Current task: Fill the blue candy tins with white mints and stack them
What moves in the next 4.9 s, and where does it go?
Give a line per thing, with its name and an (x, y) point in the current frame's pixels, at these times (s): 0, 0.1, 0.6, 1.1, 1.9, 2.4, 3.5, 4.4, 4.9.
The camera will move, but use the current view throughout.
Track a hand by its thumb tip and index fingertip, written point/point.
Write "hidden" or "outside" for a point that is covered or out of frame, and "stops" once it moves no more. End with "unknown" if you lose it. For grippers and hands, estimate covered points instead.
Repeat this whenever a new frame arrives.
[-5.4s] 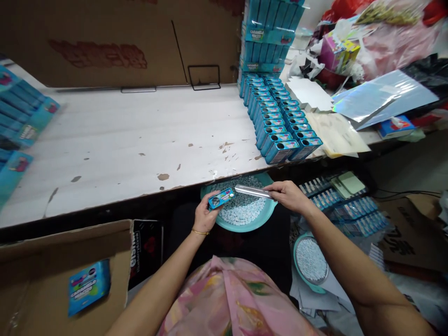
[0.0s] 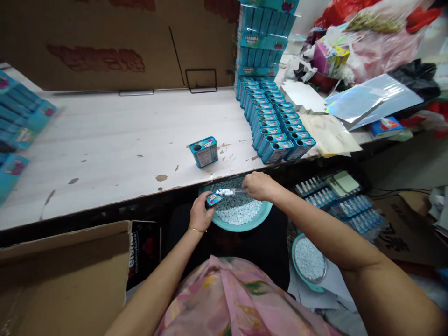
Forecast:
narrow metal scoop: (232, 191) (235, 193) (236, 197) (239, 208) (234, 193) (235, 193) (232, 210) (235, 193) (246, 189)
right hand: (247, 190)/(244, 190) (250, 191)/(247, 191) (250, 201)/(245, 201) (250, 209)/(244, 209) (250, 191)/(246, 193) (252, 190)/(248, 191) (242, 211)/(237, 211) (250, 191)/(246, 192) (260, 191)/(254, 191)

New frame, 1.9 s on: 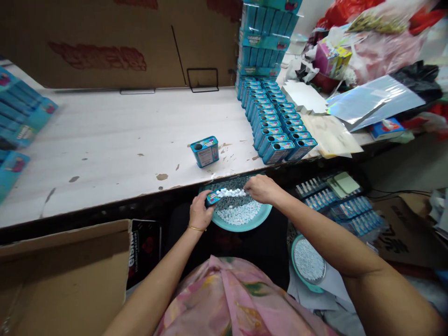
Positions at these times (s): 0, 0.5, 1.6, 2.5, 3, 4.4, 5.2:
blue candy tin: (213, 198) (214, 196) (213, 197) (215, 198) (211, 196) (231, 189) (213, 160)
narrow metal scoop: (234, 192) (236, 192) (232, 209) (235, 192) (247, 189) hidden (235, 199)
left hand: (214, 204)/(214, 193) (214, 202)/(215, 191) (216, 202)/(209, 193) (215, 203)/(214, 192) (210, 202)/(209, 191) (226, 207)/(222, 192) unknown
right hand: (251, 191)/(247, 193) (253, 190)/(249, 191) (242, 211)/(237, 211) (251, 191)/(247, 192) (261, 191)/(254, 191) (227, 195)/(229, 184) (224, 161)/(215, 148)

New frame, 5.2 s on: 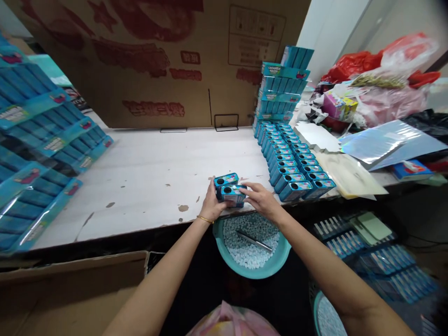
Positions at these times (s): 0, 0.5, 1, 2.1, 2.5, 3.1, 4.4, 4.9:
blue candy tin: (226, 181) (236, 172) (245, 162) stops
blue candy tin: (233, 195) (233, 184) (244, 173) stops
narrow metal scoop: (254, 241) (254, 241) (255, 244) (260, 235) (251, 233) (264, 242) hidden hidden
shallow empty cardboard box: (74, 301) (74, 301) (74, 301) (74, 301) (74, 301) (74, 301) outside outside
right hand: (245, 199)/(238, 186) (238, 191)/(234, 181) (272, 258)/(264, 247) (267, 254)/(269, 249) (268, 237)/(264, 241) (274, 241)/(267, 243) (222, 258)/(220, 260) (131, 277)/(134, 247)

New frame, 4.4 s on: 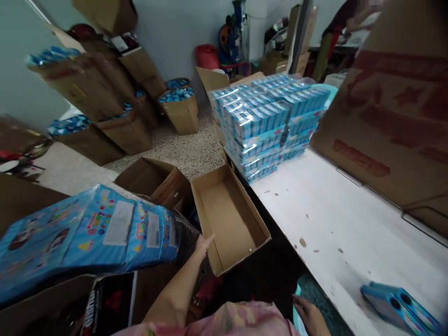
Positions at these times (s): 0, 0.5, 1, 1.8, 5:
shallow empty cardboard box: (228, 217) (223, 232) (257, 233) (316, 219) hidden
left hand: (216, 234)/(207, 230) (204, 256)/(203, 249) (226, 271)/(225, 259) (239, 227)/(241, 222) (186, 231)/(186, 235)
right hand: (296, 304)/(290, 297) (268, 248)/(273, 233) (325, 303)/(318, 287) (352, 270)/(357, 270) (234, 233)/(231, 234)

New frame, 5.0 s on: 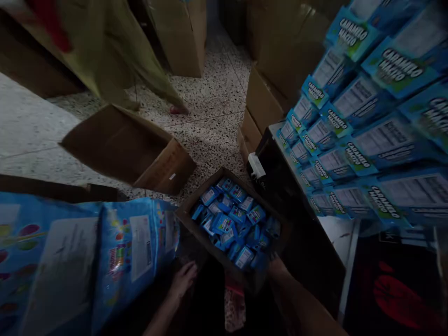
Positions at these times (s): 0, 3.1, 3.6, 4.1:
left hand: (197, 264)/(195, 263) (293, 236)/(280, 223) (226, 203)/(225, 208) (229, 212)/(220, 209)
right hand: (266, 267)/(260, 264) outside/(352, 296) (238, 211)/(251, 205) (233, 220)/(240, 206)

